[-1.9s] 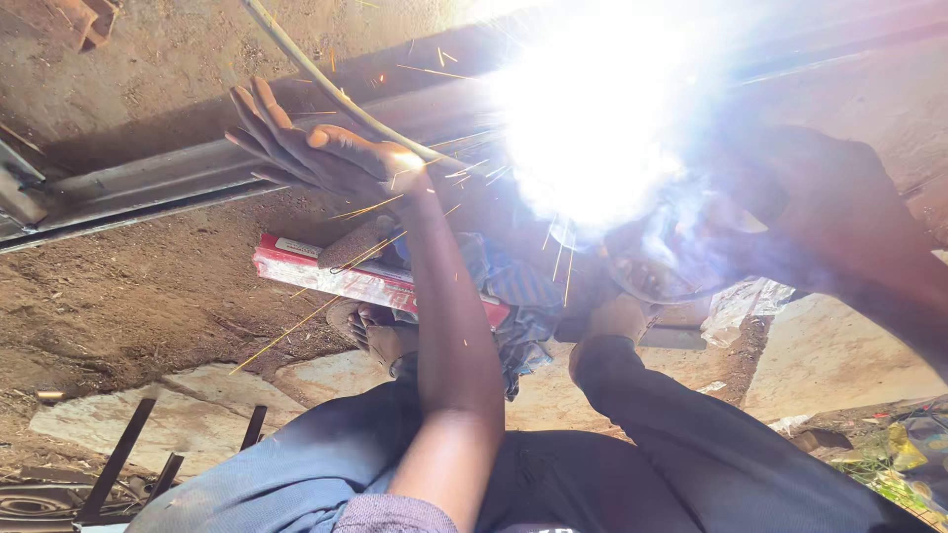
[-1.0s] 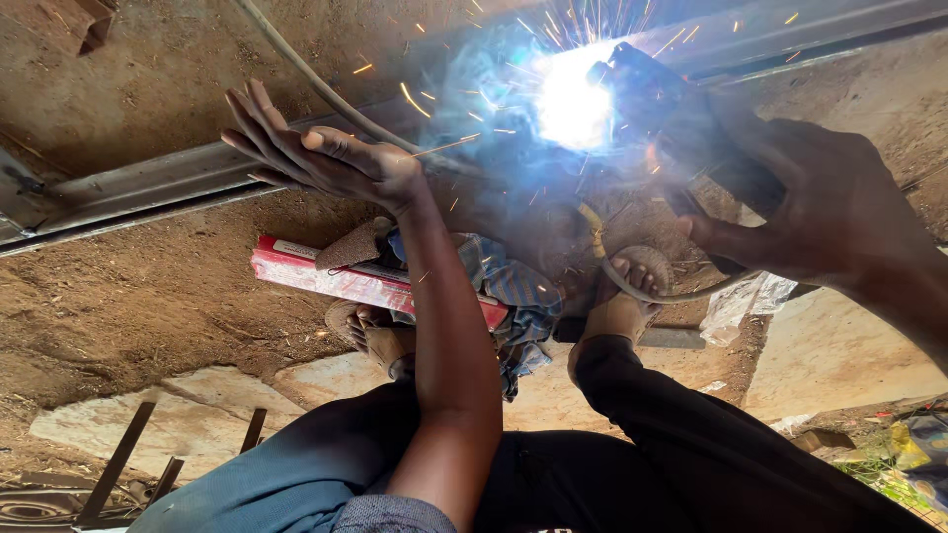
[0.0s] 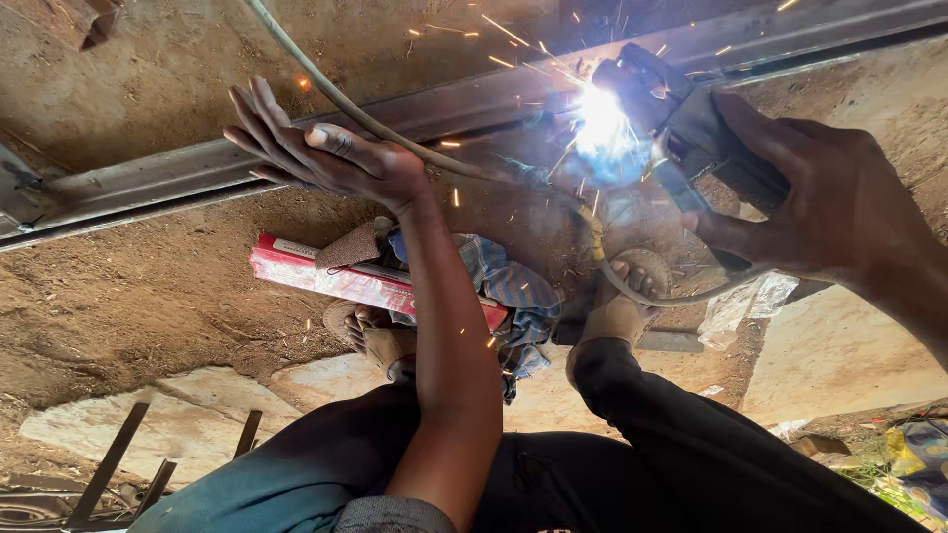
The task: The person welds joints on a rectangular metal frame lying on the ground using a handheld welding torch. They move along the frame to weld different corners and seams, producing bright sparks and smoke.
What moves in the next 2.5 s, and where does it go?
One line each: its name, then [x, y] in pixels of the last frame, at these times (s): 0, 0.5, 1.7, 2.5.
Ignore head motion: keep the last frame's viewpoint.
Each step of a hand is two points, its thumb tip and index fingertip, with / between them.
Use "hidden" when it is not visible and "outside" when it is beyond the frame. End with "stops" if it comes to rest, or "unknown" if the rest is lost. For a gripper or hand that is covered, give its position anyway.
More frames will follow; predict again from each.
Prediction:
welding electrode holder: [708, 139] [814, 114] [753, 138] [749, 137]
right hand: [698, 231]/[733, 95] [766, 200]/[832, 68] [736, 227]/[784, 93] [738, 226]/[782, 96]

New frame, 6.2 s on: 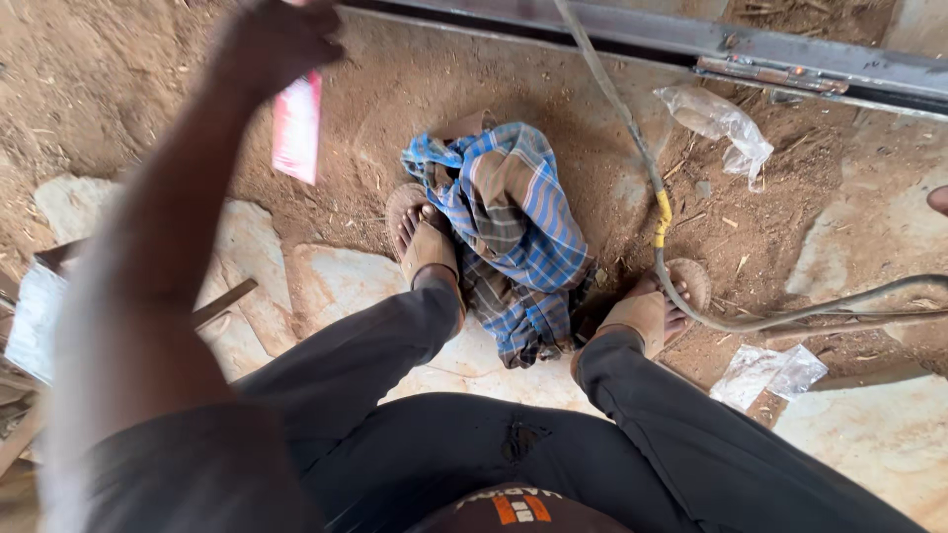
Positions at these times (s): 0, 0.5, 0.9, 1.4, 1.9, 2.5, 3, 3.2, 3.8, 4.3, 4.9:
welding electrode holder: hidden outside outside outside outside outside outside outside outside outside [675, 243]
red welding rod box: [298, 111] [333, 67] [359, 34] [345, 39] [331, 44] stops

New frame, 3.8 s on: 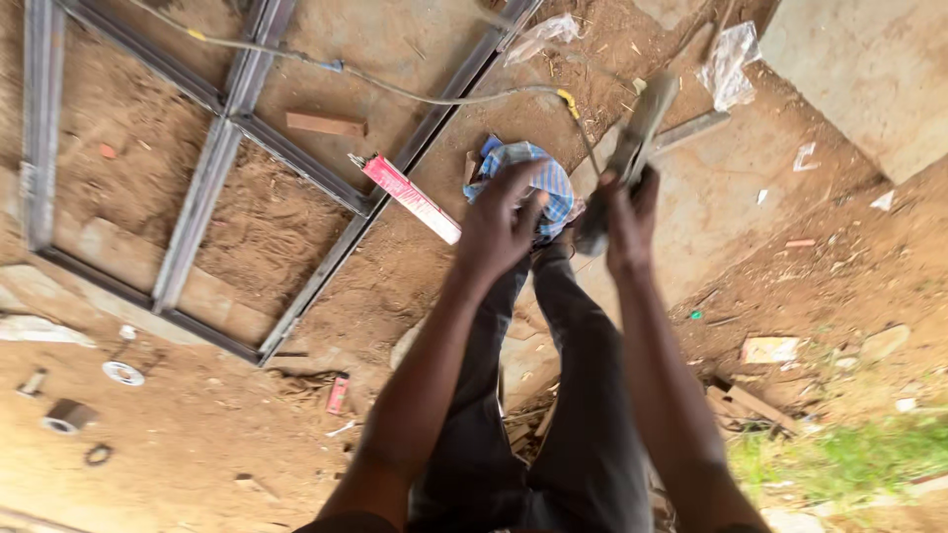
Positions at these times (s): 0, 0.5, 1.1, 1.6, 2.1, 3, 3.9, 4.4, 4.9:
welding electrode holder: [628, 160] [653, 212] [530, 136] [526, 146] [527, 134] [535, 151] [526, 159] [515, 149] [492, 163]
thin welding rod: [575, 54] [673, 103] hidden hidden [559, 79] hidden hidden hidden [527, 114]
left hand: [547, 189]/[545, 155] [587, 241]/[595, 210] [491, 132]/[501, 113] [488, 139]/[498, 117] [484, 133]/[492, 114] [511, 150]/[516, 129] [494, 152]/[502, 120] [490, 153]/[493, 128] [480, 161]/[487, 135]
right hand: [609, 174]/[626, 165] [599, 211]/[629, 205] [507, 117]/[533, 130] [508, 124]/[532, 135] [502, 118]/[529, 131] [531, 133]/[526, 134] [559, 143]/[537, 140] [504, 133]/[511, 137] [519, 157]/[498, 149]

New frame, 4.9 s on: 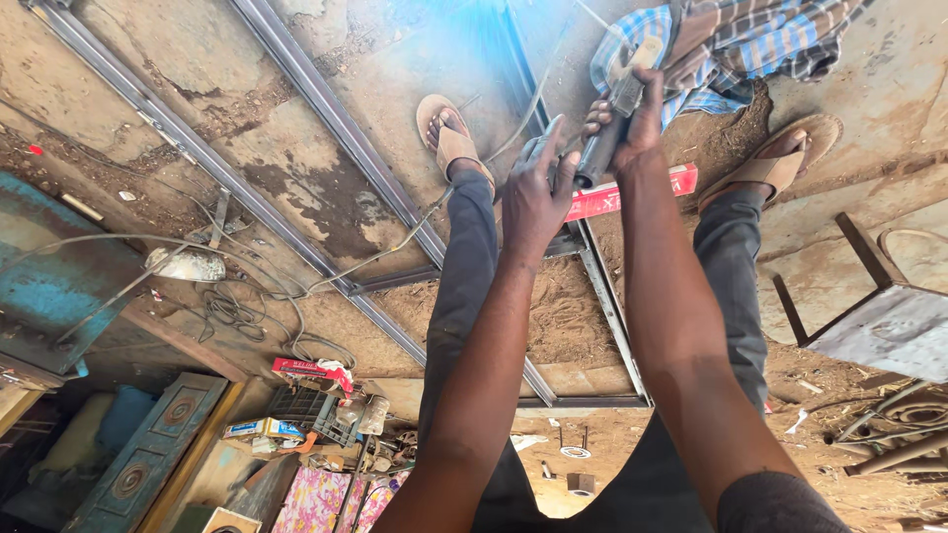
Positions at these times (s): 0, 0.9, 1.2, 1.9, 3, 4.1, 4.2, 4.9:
welding electrode holder: [619, 107] [590, 88] [584, 87] [588, 90] [607, 81] [662, 117] [663, 116] [627, 90]
thin welding rod: [595, 18] hidden hidden hidden hidden hidden [600, 33] [436, 52]
left hand: [576, 153]/[558, 118] [544, 137]/[534, 109] [540, 137]/[530, 111] [544, 138]/[535, 106] [555, 135]/[550, 102] [550, 83]/[552, 28] [564, 51]/[575, 18] [536, 30]/[520, 35]
right hand: [641, 63]/[611, 85] [546, 105]/[585, 73] [540, 102]/[582, 68] [547, 101]/[586, 69] [571, 87]/[597, 71] [652, 129]/[669, 89] [653, 138]/[662, 92] [600, 145]/[630, 111]

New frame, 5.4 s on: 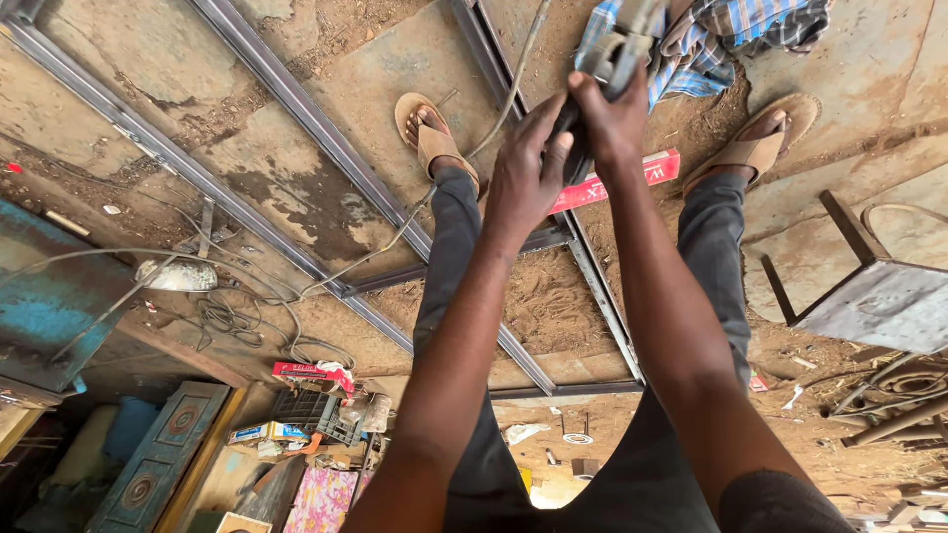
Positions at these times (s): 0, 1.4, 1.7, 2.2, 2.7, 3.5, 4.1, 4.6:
welding electrode holder: [610, 62] [554, 86] stops
left hand: [571, 133]/[558, 90] [517, 147]/[506, 118] [517, 140]/[505, 112] stops
right hand: [577, 76]/[612, 50] [515, 112]/[553, 74] [515, 107]/[550, 68] stops

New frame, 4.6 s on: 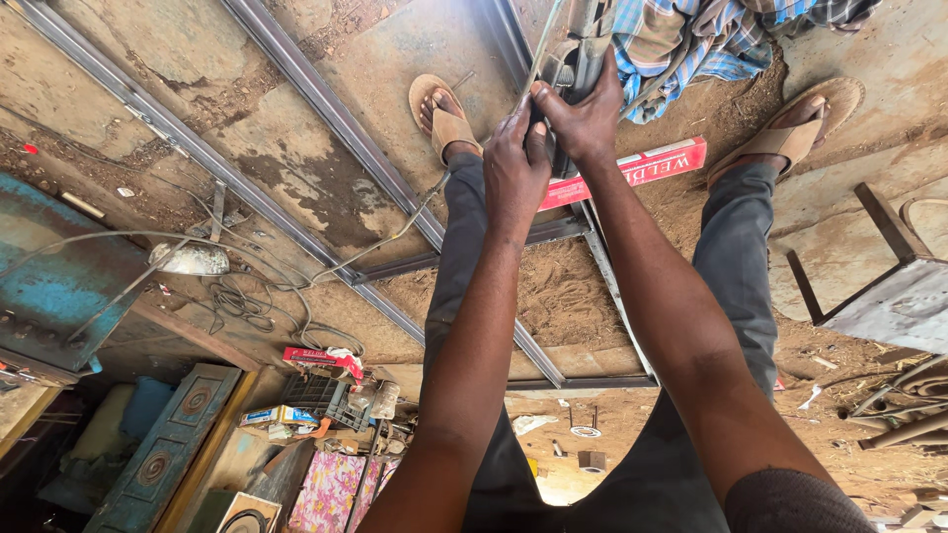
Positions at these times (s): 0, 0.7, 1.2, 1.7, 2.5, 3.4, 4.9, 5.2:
welding electrode holder: [582, 67] [582, 67] [597, 79] [597, 93] stops
left hand: [541, 119]/[527, 95] [540, 123]/[527, 95] [542, 139]/[534, 108] [554, 149]/[542, 126] stops
right hand: [539, 84]/[575, 42] [538, 84]/[575, 44] [545, 102]/[592, 60] [553, 119]/[586, 83] [549, 114]/[582, 79] stops

